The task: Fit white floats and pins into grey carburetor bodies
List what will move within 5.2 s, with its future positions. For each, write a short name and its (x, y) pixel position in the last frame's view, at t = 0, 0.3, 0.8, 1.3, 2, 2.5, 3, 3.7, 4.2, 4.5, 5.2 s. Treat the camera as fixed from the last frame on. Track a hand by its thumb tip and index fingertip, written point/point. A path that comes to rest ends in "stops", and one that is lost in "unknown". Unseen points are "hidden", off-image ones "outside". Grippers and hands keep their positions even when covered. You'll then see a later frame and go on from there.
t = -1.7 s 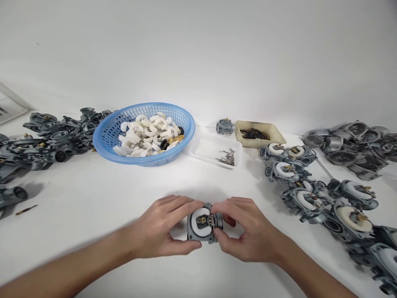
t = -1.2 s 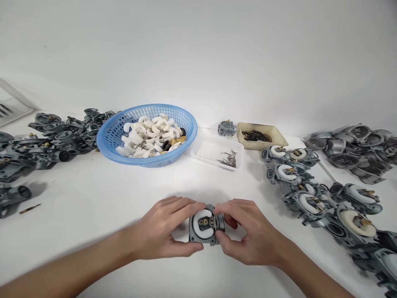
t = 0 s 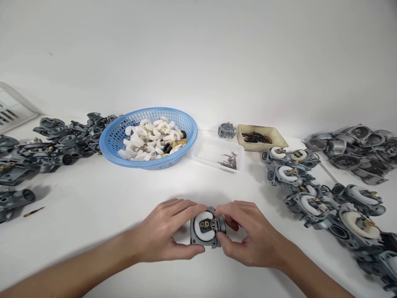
right hand: (223, 229)/(215, 221) (223, 230)/(215, 220) (223, 230)/(216, 220) (222, 229)/(215, 222) (220, 227)/(215, 221) (222, 229)/(217, 221) (221, 229)/(215, 223) (223, 235)/(213, 231) (220, 239)/(212, 231) (212, 247)/(212, 231) (211, 256)/(212, 228)

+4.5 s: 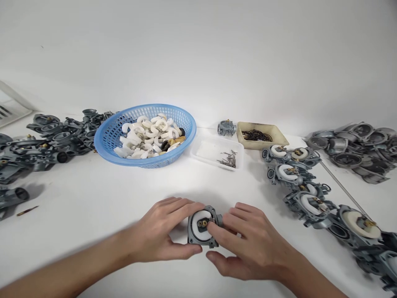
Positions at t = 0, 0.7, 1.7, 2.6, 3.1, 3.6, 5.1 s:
grey carburetor with white float: (204, 226) (204, 226) (204, 227) (205, 227) (205, 227) (205, 226) (381, 199)
left hand: (199, 245)/(206, 207) (199, 245)/(206, 208) (198, 244)/(207, 208) (199, 246)/(205, 212) (199, 246)/(204, 208) (198, 244)/(204, 207) (196, 224)/(200, 211)
right hand: (209, 248)/(209, 231) (208, 257)/(210, 228) (212, 252)/(213, 225) (213, 237)/(209, 224) (212, 235)/(210, 228) (213, 232)/(210, 228) (384, 206)/(364, 184)

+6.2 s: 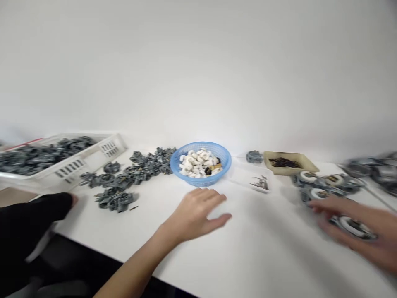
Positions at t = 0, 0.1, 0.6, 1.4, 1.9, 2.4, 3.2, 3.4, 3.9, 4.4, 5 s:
grey carburetor body: (123, 201) (123, 201) (119, 202) (154, 196) (267, 228) (256, 227) stops
left hand: (222, 211)/(218, 199) (183, 187)/(178, 179) (136, 194)/(108, 187) (159, 199)/(148, 184) (252, 245)/(259, 213) (246, 245)/(251, 214) (250, 237)/(248, 220) (224, 193)/(223, 188) (207, 156)/(206, 150) unknown
right hand: (323, 222)/(312, 206) (282, 234)/(271, 221) (264, 247)/(254, 241) (266, 256)/(254, 246) (268, 255)/(254, 212) (263, 252)/(251, 214) (267, 242)/(253, 214) (268, 241)/(254, 214) (267, 239)/(253, 214) (266, 240)/(255, 217) (267, 239)/(257, 212)

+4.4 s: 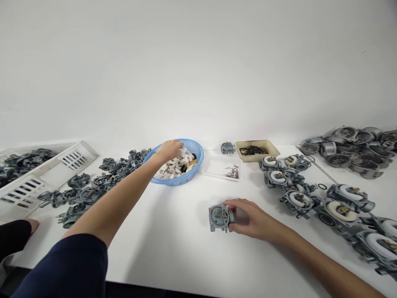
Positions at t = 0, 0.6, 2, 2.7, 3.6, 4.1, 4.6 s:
white horseshoe float: hidden (212, 192) (226, 207) (220, 213) stops
right hand: (232, 226)/(223, 208) (231, 226)/(224, 203) (230, 217)/(225, 196) (224, 224)/(218, 204) (228, 216)/(222, 199) (232, 172)/(234, 169) unknown

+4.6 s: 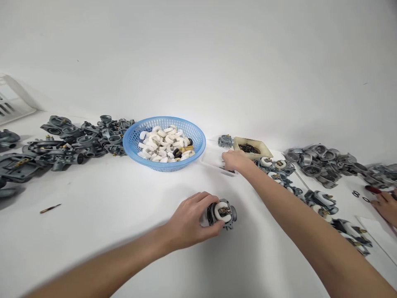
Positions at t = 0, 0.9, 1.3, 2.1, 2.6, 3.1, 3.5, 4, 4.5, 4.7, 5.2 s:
left hand: (219, 221)/(221, 206) (218, 220)/(223, 204) (217, 220)/(222, 203) (217, 220)/(230, 198) (217, 221)/(230, 197) (217, 222)/(229, 200) (216, 220)/(221, 206) (216, 219)/(221, 206) (216, 220)/(219, 206) (216, 225)/(220, 202) (216, 227)/(222, 204)

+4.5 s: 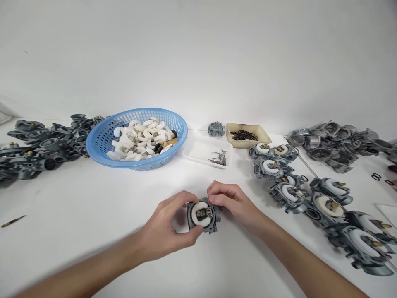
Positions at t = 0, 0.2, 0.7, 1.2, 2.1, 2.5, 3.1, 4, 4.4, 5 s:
left hand: (195, 224)/(198, 207) (195, 230)/(199, 203) stops
right hand: (209, 197)/(212, 206) (209, 197)/(213, 206) (215, 213)/(209, 202) (219, 222)/(208, 207) (219, 223)/(208, 208) (219, 224)/(207, 210) stops

